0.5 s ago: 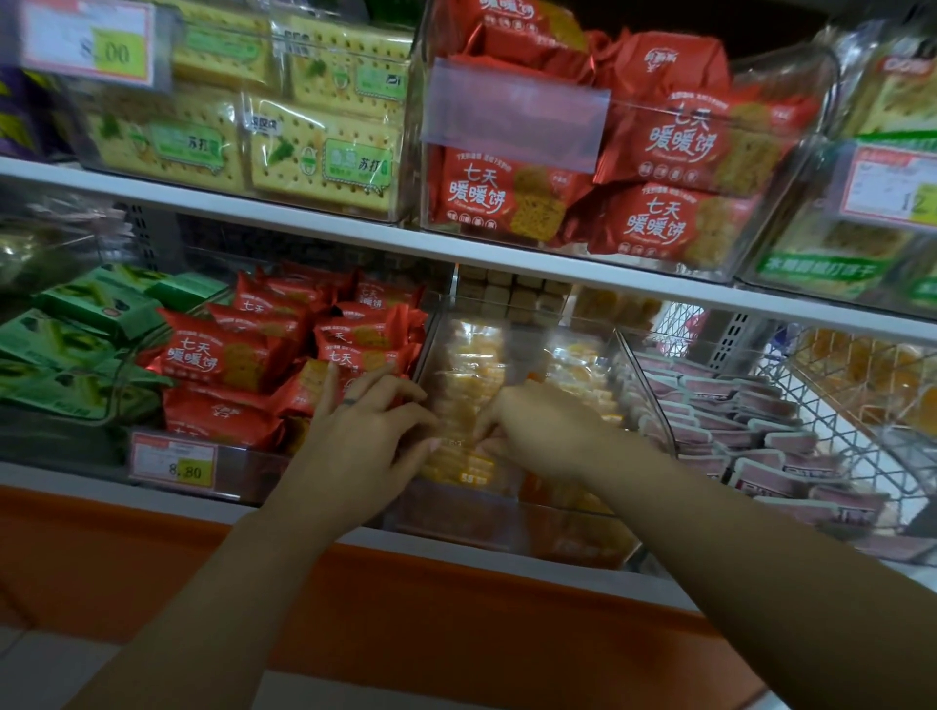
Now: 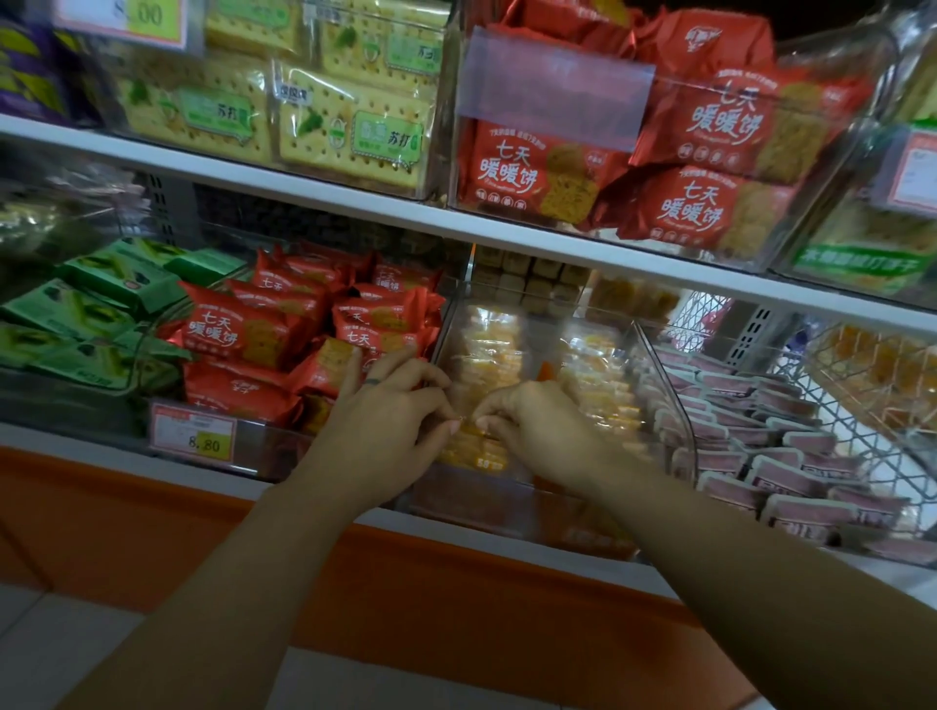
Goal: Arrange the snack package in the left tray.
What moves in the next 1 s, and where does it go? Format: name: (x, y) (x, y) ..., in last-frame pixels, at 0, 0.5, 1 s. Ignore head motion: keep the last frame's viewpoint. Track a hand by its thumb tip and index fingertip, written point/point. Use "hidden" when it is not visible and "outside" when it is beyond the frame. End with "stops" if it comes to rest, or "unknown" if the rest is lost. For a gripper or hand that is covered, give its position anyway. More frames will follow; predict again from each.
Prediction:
left hand: (451, 426)/(445, 426) (459, 420)/(459, 414) (518, 447)/(520, 412)
right hand: (480, 418)/(471, 425) (531, 408)/(513, 392) (599, 426)/(588, 384)

